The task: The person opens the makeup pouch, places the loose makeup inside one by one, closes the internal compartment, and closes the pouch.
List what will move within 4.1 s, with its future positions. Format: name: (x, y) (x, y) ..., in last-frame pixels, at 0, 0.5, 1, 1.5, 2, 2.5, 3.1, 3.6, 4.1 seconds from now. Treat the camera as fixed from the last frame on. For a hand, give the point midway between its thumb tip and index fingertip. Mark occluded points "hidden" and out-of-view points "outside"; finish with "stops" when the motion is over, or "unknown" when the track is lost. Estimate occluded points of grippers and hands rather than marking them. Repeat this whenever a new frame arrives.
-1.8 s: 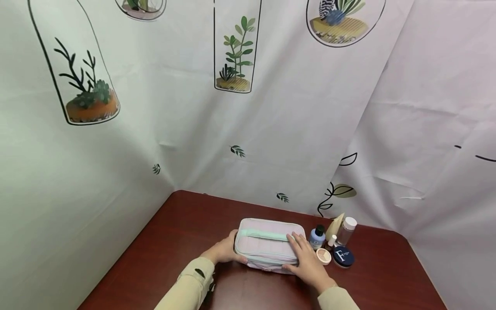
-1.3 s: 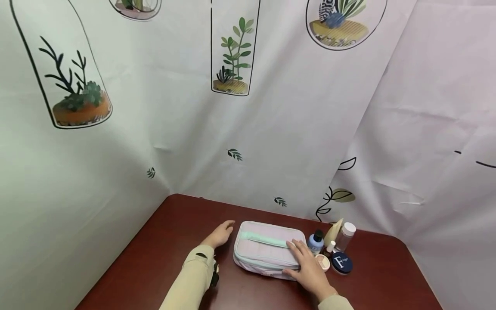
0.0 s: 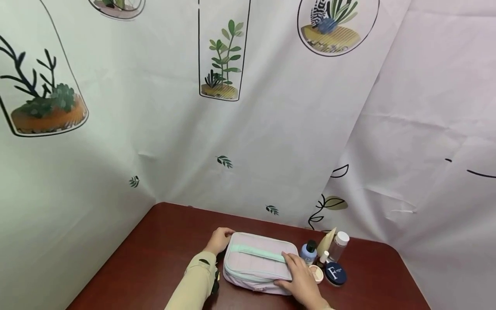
left hand: (230, 238) (228, 242) (223, 247) (219, 254) (217, 256) (216, 258) (215, 264) (213, 249) (218, 247)
right hand: (275, 272) (273, 271) (273, 270) (274, 267) (273, 264) (273, 263) (272, 263) (266, 280) (279, 290)

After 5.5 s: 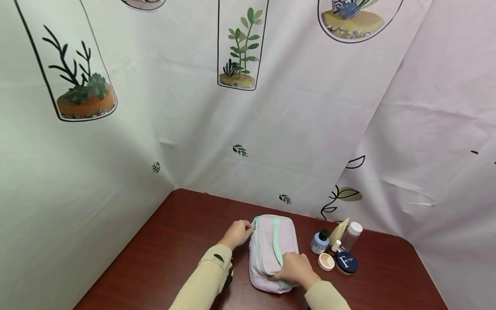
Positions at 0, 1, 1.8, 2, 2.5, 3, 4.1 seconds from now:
pink makeup pouch with mint lining: (274, 252) (275, 246) (276, 246) (275, 245) (274, 240) (274, 236) (271, 233)
left hand: (249, 234) (249, 262) (249, 264) (247, 262) (241, 259) (244, 262) (237, 258)
right hand: (274, 280) (272, 270) (292, 254) (291, 256) (285, 252) (278, 247) (281, 248)

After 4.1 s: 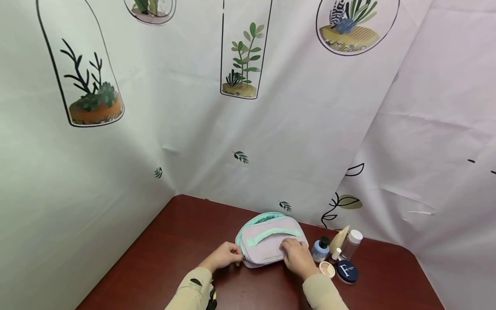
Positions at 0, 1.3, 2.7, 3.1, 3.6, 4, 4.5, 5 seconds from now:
pink makeup pouch with mint lining: (271, 239) (272, 241) (274, 240) (275, 241) (270, 253) (267, 255) (268, 253) (270, 251)
left hand: (237, 264) (246, 269) (236, 237) (243, 251) (245, 268) (230, 241) (236, 237) (237, 239)
right hand: (281, 255) (277, 251) (287, 260) (276, 259) (290, 259) (295, 264) (290, 275) (301, 260)

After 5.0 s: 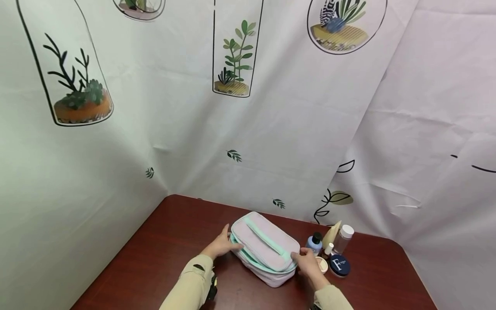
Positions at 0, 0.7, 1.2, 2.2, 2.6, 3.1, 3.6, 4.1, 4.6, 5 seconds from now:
small brown bottle with white cap: (327, 252) (327, 252) (327, 252) (327, 252) (327, 252) (327, 252) (329, 249) (332, 245) (300, 223) (279, 220)
left hand: (231, 237) (227, 238) (230, 254) (230, 227) (237, 217) (244, 218) (244, 219) (244, 218) (249, 214) (250, 215)
right hand: (295, 256) (296, 261) (302, 258) (305, 240) (305, 236) (307, 240) (333, 247) (333, 245) (302, 219) (280, 220)

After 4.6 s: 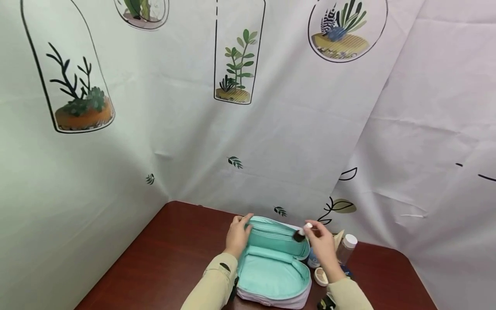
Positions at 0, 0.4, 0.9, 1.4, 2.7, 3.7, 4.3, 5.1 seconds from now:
small brown bottle with white cap: (301, 232) (280, 229) (275, 230) (261, 235) hidden hidden hidden hidden
small round beige makeup jar: (321, 276) (321, 276) (321, 276) (321, 276) hidden (322, 274) (329, 262) (287, 235)
right hand: (304, 228) (281, 229) (275, 231) (261, 236) (283, 243) (319, 279) (323, 266) (283, 236)

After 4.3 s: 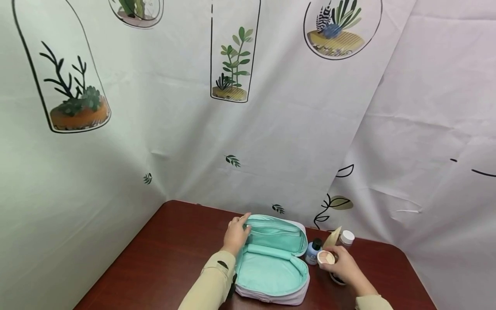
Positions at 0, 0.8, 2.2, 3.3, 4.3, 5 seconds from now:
small round beige makeup jar: (326, 258) (285, 232) (259, 238) (266, 239) stops
round navy compact with letter F: (340, 271) (340, 271) (340, 271) (339, 271) (343, 258) (289, 227)
right hand: (321, 262) (281, 233) (265, 243) (343, 274) (339, 254) (292, 228)

